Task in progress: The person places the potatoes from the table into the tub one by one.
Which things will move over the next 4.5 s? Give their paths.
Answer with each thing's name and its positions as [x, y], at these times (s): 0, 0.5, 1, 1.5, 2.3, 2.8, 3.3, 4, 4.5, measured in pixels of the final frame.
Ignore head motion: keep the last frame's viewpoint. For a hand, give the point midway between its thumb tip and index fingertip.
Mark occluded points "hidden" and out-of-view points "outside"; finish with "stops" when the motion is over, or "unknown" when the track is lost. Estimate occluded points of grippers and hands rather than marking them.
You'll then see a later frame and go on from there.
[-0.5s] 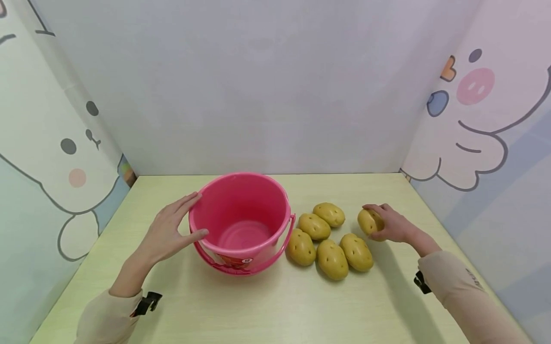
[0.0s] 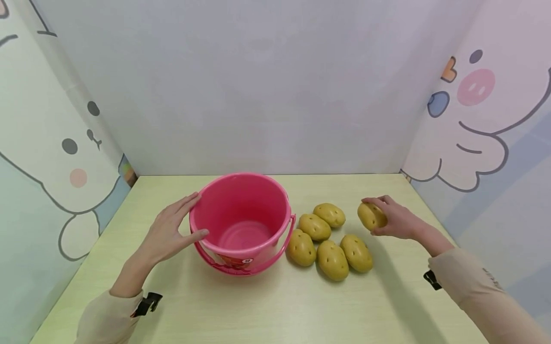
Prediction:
yellow potato: [372, 217] [365, 209] [355, 203] [339, 193] [292, 186] [264, 182] [249, 186] [240, 195] [246, 202]
right hand: [370, 219] [363, 212] [352, 205] [336, 197] [287, 189] [257, 186] [241, 191] [229, 198] [234, 205]

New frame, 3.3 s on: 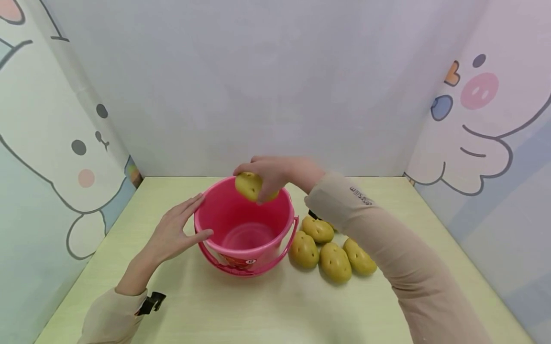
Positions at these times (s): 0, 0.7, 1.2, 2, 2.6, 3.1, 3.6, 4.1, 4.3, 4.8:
yellow potato: [254, 186] [245, 195] [250, 202] [243, 246] stops
right hand: [245, 192] [233, 199] [238, 205] [245, 190] [273, 182] [298, 190] [316, 202] [327, 214] [330, 218] [330, 223]

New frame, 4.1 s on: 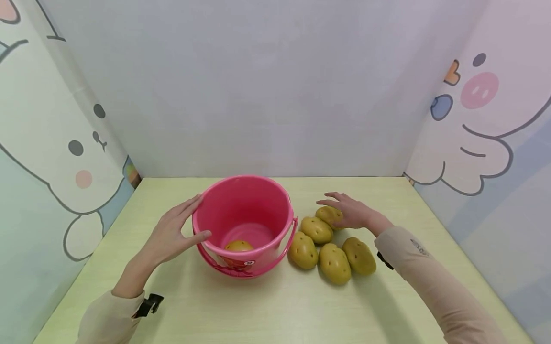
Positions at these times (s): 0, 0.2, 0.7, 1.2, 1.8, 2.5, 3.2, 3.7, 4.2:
yellow potato: [331, 218] [331, 218] [331, 218] [330, 219] [330, 219] [333, 219] [340, 215] stops
right hand: [326, 215] [329, 218] [329, 223] [329, 224] [328, 223] [331, 221] [340, 219] stops

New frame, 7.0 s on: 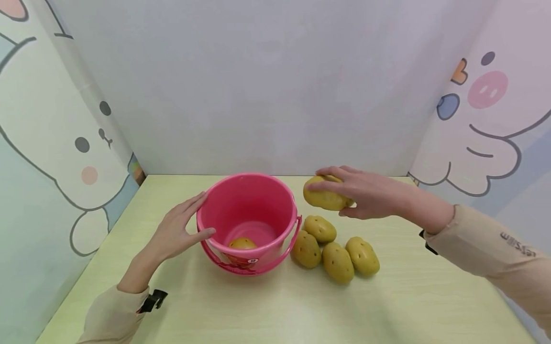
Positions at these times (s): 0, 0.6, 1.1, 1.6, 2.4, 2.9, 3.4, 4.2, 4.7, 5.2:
yellow potato: [327, 193] [311, 184] [294, 182] [274, 184] [253, 186] [243, 189] [242, 194] [262, 233] stops
right hand: [326, 205] [308, 195] [290, 191] [268, 195] [247, 194] [237, 198] [234, 203] [237, 191] [258, 186] [279, 186]

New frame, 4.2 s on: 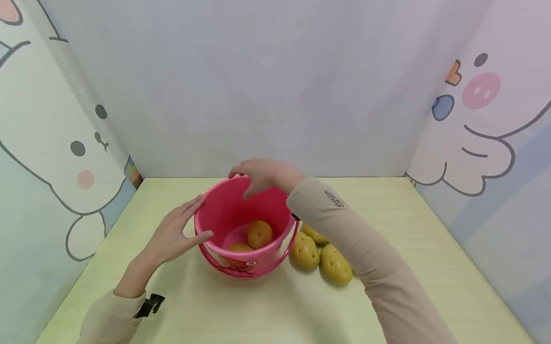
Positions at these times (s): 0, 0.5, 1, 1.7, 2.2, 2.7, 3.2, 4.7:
right hand: [234, 193] [255, 188] [276, 188] [297, 199] [305, 209] [310, 218] [311, 228] [311, 234]

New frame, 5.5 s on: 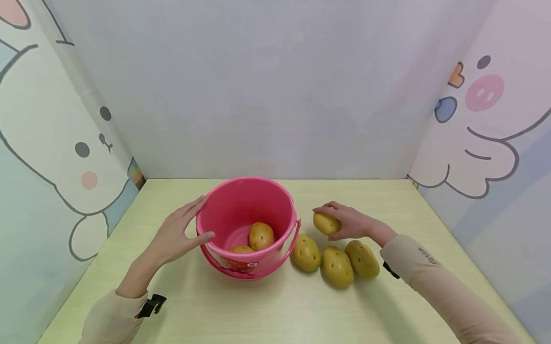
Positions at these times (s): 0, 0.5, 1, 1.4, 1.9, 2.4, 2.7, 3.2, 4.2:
yellow potato: [327, 224] [331, 222] [332, 223] [332, 223] [332, 222] [331, 221] [331, 221] [327, 215] [309, 198]
right hand: [323, 227] [326, 227] [327, 227] [327, 228] [327, 228] [326, 229] [325, 229] [321, 223] [301, 205]

